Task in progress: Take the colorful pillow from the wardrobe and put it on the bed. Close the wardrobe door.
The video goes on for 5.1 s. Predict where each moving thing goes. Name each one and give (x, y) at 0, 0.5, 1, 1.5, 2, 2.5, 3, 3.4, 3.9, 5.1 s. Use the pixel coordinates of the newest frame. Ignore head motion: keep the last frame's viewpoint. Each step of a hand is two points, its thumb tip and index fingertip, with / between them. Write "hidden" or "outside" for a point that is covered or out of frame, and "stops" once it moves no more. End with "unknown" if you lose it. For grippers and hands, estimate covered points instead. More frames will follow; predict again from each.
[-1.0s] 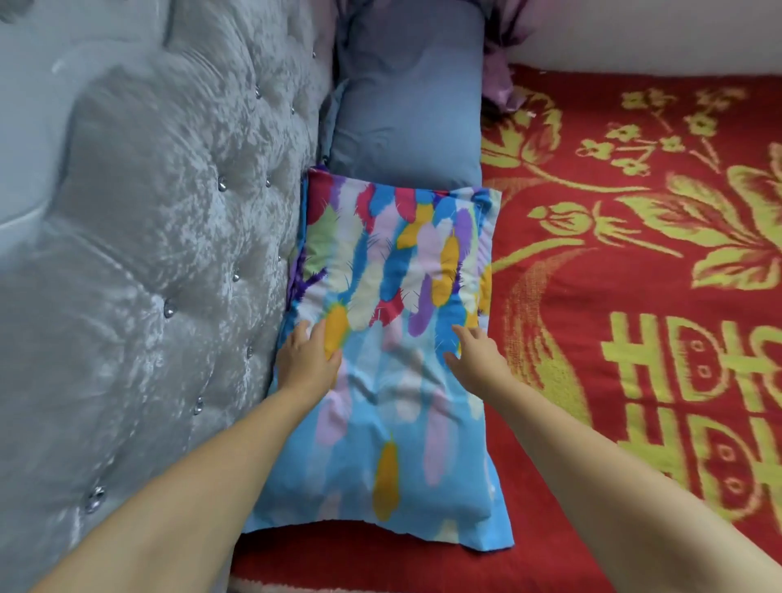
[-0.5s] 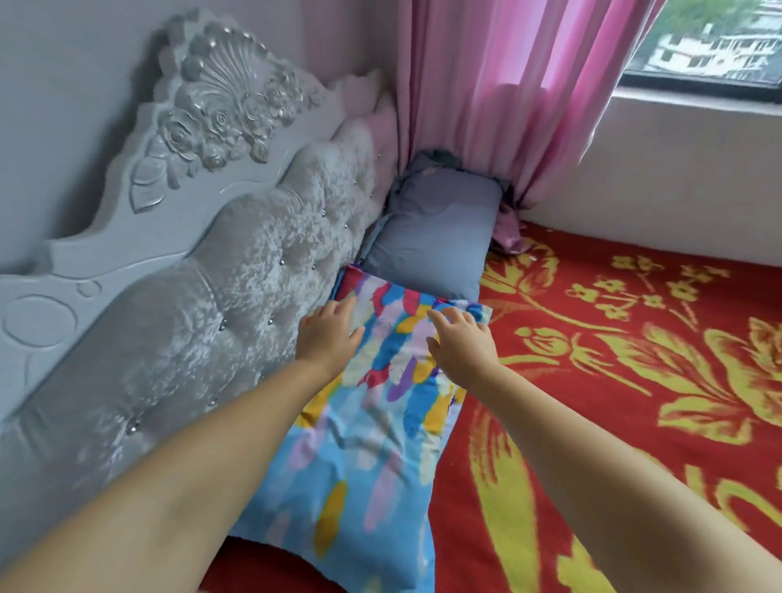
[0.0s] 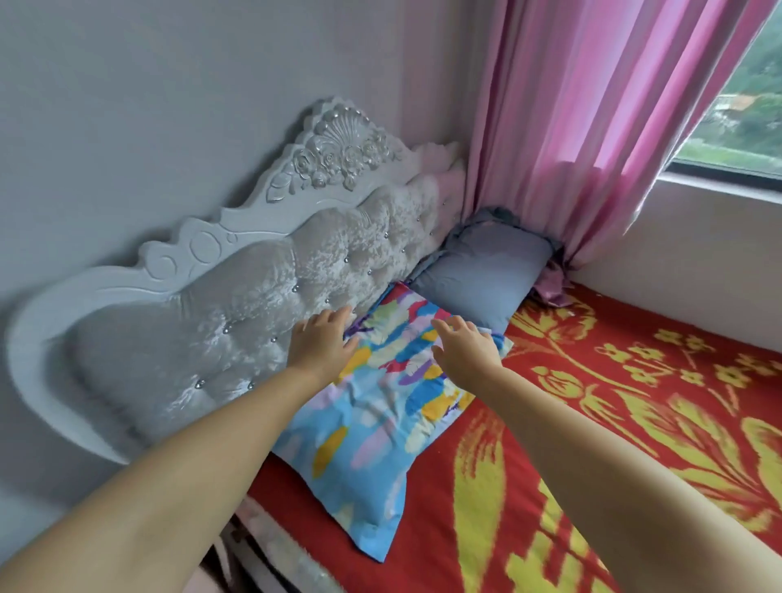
left hand: (355, 334)/(347, 305) outside/(183, 559) unknown
right hand: (437, 341)/(434, 316) (336, 530)/(327, 476) outside unknown

